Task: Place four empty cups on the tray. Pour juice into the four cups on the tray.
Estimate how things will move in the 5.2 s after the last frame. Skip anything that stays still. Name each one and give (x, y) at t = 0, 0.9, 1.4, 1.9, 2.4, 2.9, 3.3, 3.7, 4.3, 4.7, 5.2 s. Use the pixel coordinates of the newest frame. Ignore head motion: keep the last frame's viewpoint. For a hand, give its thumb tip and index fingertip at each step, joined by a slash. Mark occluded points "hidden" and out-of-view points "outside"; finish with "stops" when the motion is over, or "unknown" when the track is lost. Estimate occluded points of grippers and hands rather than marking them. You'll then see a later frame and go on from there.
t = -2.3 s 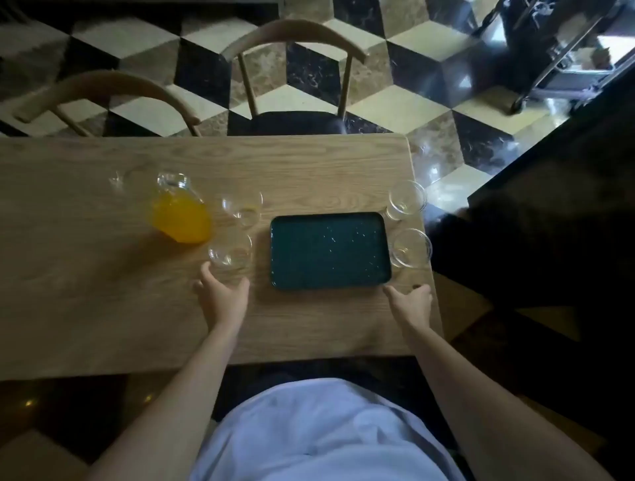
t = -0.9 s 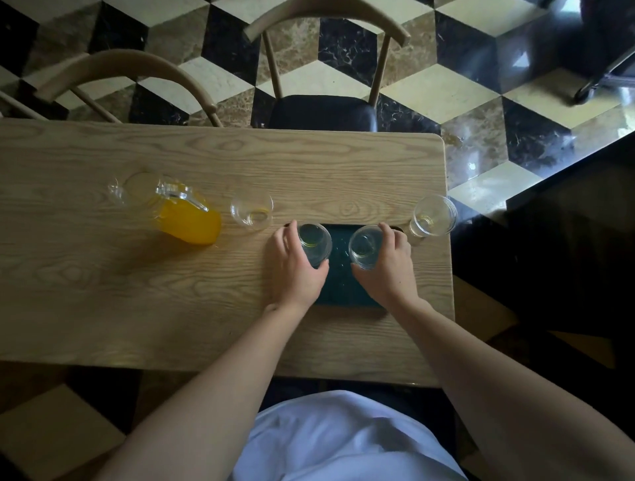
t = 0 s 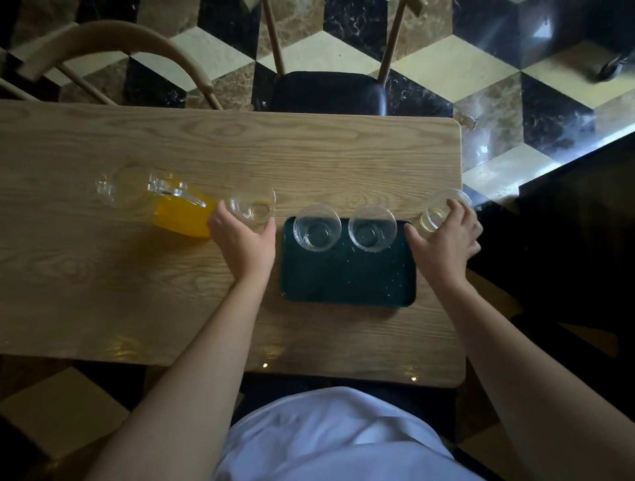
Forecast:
clear plastic cup: (252, 205) (259, 195) (327, 271) (321, 277) (318, 282) stops
clear plastic cup: (443, 211) (441, 205) (392, 281) (375, 285) (374, 286) (370, 290) stops
ribbed glass pitcher: (164, 201) (164, 201) (164, 201) (164, 201) (164, 201) (164, 201) (163, 199) (148, 203) (200, 162) (368, 205) (473, 316)
left hand: (272, 218)/(222, 204) (281, 206)/(227, 177) (350, 294)/(298, 248) (339, 299)/(304, 257) (323, 282)/(289, 256) (120, 250)/(135, 242) (83, 219)/(129, 200) (58, 201)/(119, 196) (90, 146)/(164, 152) (281, 160)/(333, 159) (388, 267)/(427, 266)
right hand: (407, 223)/(451, 201) (419, 218)/(463, 186) (372, 303)/(411, 254) (362, 302)/(389, 259) (356, 306)/(389, 256) (228, 224)/(231, 195) (181, 197)/(181, 186) (144, 189)/(144, 182) (207, 142)/(203, 134) (382, 184)/(413, 182) (477, 286)/(502, 290)

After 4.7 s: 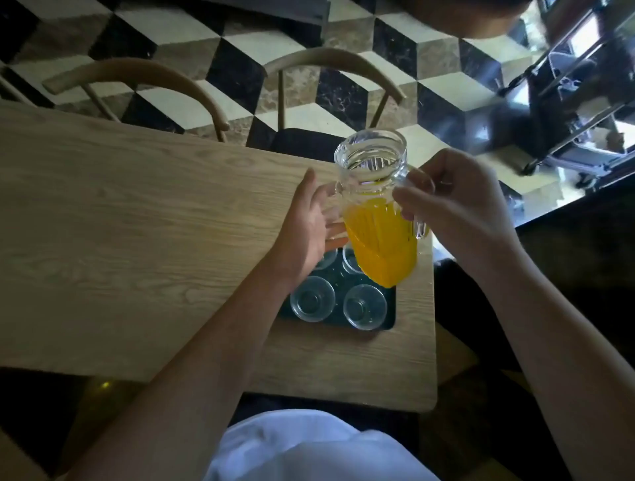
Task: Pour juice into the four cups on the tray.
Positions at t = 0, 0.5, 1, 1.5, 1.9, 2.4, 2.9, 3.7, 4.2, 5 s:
ribbed glass pitcher: (378, 213) (449, 315) (420, 349) (412, 364) (417, 366) (421, 366) (424, 363) (422, 362) stops
left hand: (314, 173)/(345, 183) (382, 275)/(410, 280) (359, 323)/(389, 326) (346, 329)/(384, 339) (351, 330)/(388, 338) (354, 332)/(390, 340) (355, 331)/(394, 338) (354, 330)/(390, 338) (352, 329)/(385, 336) (353, 330)/(383, 341)
right hand: (394, 193)/(416, 195) (455, 284)/(472, 290) (419, 321)/(426, 323) (402, 324)/(419, 342) (401, 319)/(424, 339) (401, 317)/(425, 336) (399, 313)/(422, 329) (396, 310)/(420, 324) (394, 309)/(417, 323) (390, 308)/(410, 322)

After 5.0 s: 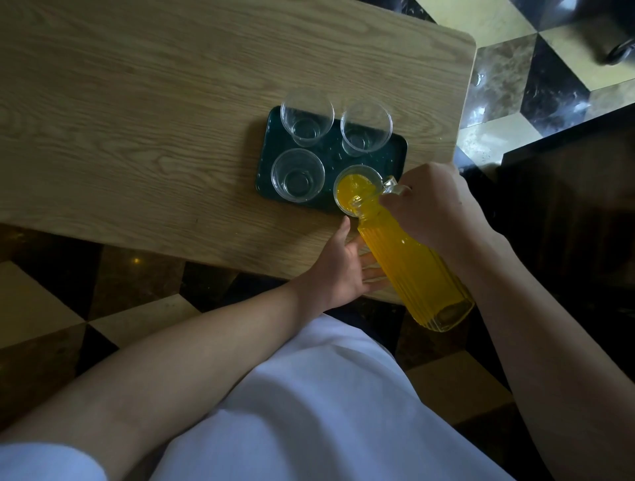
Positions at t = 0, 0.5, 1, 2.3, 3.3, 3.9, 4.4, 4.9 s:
ribbed glass pitcher: (410, 257) (401, 241) (419, 196) (438, 167) (443, 177) (449, 179) (446, 182) (426, 172)
left hand: (344, 217)/(377, 234) (346, 199)/(371, 212) (368, 157)/(377, 175) (372, 143)/(399, 160) (375, 150)/(407, 165) (379, 152)/(407, 169) (379, 149)/(401, 174) (367, 127)/(384, 156)
right hand: (389, 193)/(410, 210) (402, 181)/(423, 208) (433, 145)/(443, 169) (414, 114)/(436, 115) (415, 118)/(434, 122) (418, 117)/(432, 125) (419, 120)/(434, 126) (416, 98)/(440, 118)

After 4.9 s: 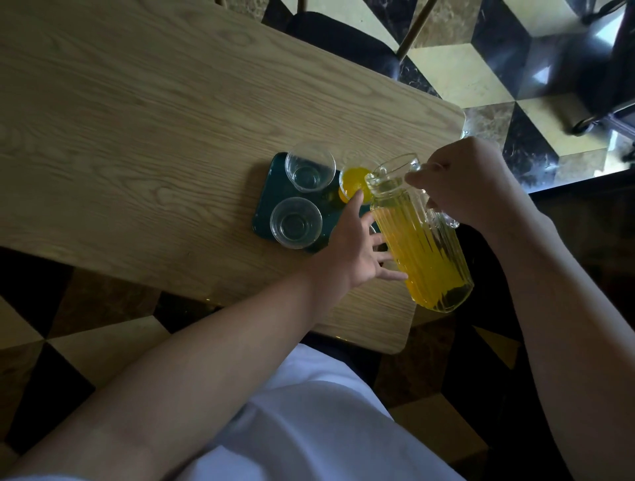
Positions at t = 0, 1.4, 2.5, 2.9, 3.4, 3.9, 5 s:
ribbed glass pitcher: (420, 238) (363, 233) (365, 230) (363, 228) (365, 220) (363, 210) (342, 273)
left hand: (367, 189)/(379, 212) (307, 192)/(336, 211) (303, 197)/(336, 212) (300, 193)/(333, 211) (306, 192)/(333, 205) (308, 181)/(335, 194) (293, 243)/(325, 242)
right hand: (415, 172)/(435, 192) (351, 167)/(367, 178) (335, 164)/(352, 177) (331, 162)/(350, 177) (329, 152)/(346, 161) (331, 137)/(347, 149) (327, 214)/(345, 230)

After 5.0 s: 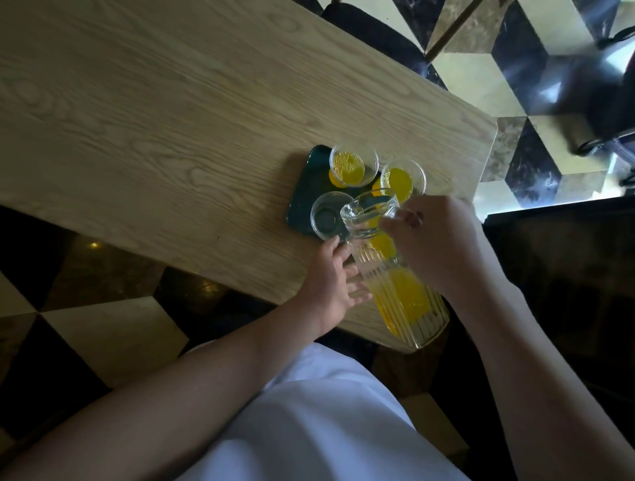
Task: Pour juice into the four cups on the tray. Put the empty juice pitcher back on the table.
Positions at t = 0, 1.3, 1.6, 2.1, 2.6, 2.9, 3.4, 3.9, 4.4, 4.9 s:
ribbed glass pitcher: (395, 273) (402, 278) (407, 279) (412, 277) (417, 273) (412, 268) (358, 222) (248, 116) (241, 61) (239, 54)
left hand: (333, 238)/(363, 240) (339, 251)/(354, 261) (338, 253)/(368, 260) (337, 252)/(375, 261) (339, 252)/(380, 265) (336, 250)/(373, 262) (294, 184)/(314, 191) (195, 37)/(231, 64) (196, 33)/(210, 35) (195, 50)/(214, 20)
right hand: (386, 212)/(400, 230) (374, 210)/(377, 222) (369, 207)/(376, 217) (350, 206)/(367, 213) (356, 205)/(369, 209) (349, 200)/(361, 204) (357, 122)/(372, 141) (284, 62)/(290, 85) (271, 47)/(272, 46) (268, 48)/(273, 45)

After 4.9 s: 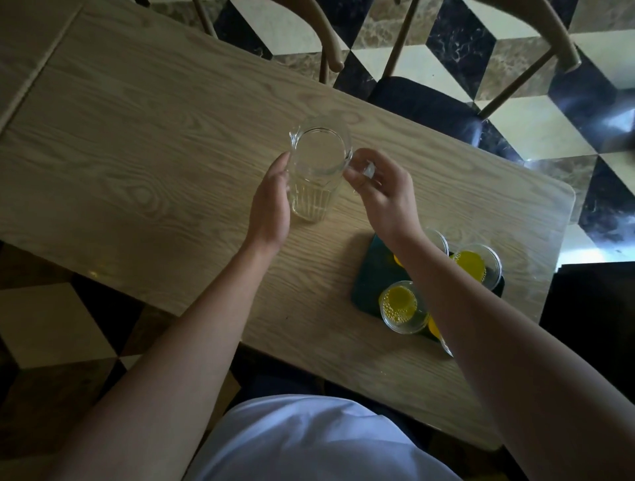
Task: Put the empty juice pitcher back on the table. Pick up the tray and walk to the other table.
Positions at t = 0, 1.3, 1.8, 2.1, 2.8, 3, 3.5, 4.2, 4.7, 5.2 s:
clear plastic cup: (417, 252) (417, 252) (417, 252) (417, 252) (420, 252) (429, 252) (465, 215) outside hidden hidden
clear plastic cup: (475, 267) (475, 267) (475, 267) (475, 267) (479, 272) (490, 275) (550, 243) outside hidden hidden
clear plastic cup: (403, 306) (403, 306) (403, 306) (403, 306) (404, 307) (412, 310) (447, 289) outside hidden hidden
clear plastic cup: (440, 331) (440, 331) (440, 331) (440, 331) (454, 331) (463, 335) (515, 316) outside hidden hidden
ribbed glass pitcher: (316, 171) (325, 180) (325, 180) (325, 180) (325, 180) (325, 180) (325, 180) (325, 180) (325, 180) hidden
dark green tray: (426, 293) (426, 293) (426, 293) (426, 293) (429, 293) (436, 295) (475, 275) outside hidden hidden
left hand: (282, 175)/(299, 151) (366, 278)/(370, 232) (369, 278)/(377, 235) (361, 276)/(366, 239) (359, 284)/(370, 240) (365, 284)/(377, 241) (382, 259)/(393, 206) (517, 123)/(567, 34) unknown
right hand: (346, 171)/(349, 165) (515, 332)/(533, 310) (489, 328)/(503, 296) (490, 335)/(501, 294) (490, 338)/(501, 300) (498, 342)/(510, 302) (560, 332)/(575, 280) outside unknown

